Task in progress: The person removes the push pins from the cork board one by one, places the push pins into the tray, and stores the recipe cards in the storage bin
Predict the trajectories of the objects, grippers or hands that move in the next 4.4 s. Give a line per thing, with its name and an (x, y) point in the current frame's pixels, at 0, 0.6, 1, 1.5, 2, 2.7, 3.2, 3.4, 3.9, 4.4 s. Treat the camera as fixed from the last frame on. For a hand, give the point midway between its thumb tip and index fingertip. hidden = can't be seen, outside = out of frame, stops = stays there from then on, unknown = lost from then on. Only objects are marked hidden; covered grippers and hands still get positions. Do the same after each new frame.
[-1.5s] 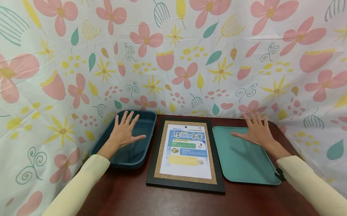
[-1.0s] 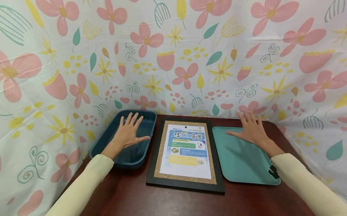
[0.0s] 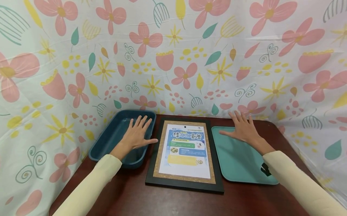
left hand: (160, 129) (163, 132) (165, 133) (167, 134) (169, 137) (173, 139) (175, 139) (176, 139) stops

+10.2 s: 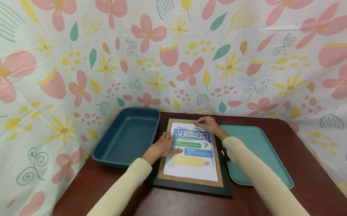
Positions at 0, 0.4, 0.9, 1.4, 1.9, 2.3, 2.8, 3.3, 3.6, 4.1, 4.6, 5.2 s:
black push pin: (195, 124) (201, 122) (209, 122) (214, 122) (219, 124) (221, 126) (221, 127) (221, 128) (221, 128) (221, 128) hidden hidden
right hand: (201, 125) (208, 123) (215, 122) (221, 123) (226, 124) (228, 127) (229, 129) (228, 129) (228, 129) (227, 129) (227, 128) (224, 127)

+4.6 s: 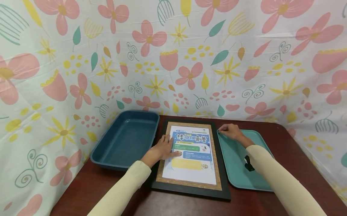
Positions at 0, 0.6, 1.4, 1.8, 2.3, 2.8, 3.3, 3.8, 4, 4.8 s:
right hand: (225, 131) (222, 130) (215, 130) (213, 130) stops

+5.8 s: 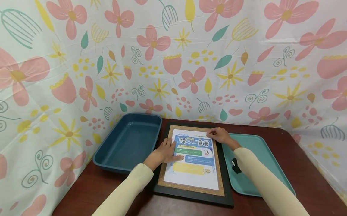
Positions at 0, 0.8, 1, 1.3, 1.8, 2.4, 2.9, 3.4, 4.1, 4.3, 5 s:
white push pin: (207, 134) (207, 134) (208, 134) (211, 134) (220, 135) (224, 138) (223, 139) (223, 140) hidden hidden hidden
right hand: (213, 135) (214, 135) (215, 135) (218, 135) (226, 135) (231, 139) (230, 141) (230, 141) (228, 142) (225, 143) (219, 148)

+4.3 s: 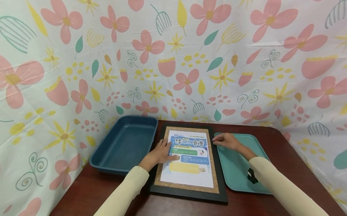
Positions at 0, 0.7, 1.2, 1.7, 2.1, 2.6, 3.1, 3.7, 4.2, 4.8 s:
white push pin: (203, 151) (203, 151) (203, 151) (203, 151) (204, 149) (205, 149) (207, 150) (207, 150) (207, 149) (210, 145)
right hand: (219, 142) (213, 147) (210, 149) (210, 149) (211, 149) (211, 149) (213, 151) (213, 150) (213, 150) (217, 146)

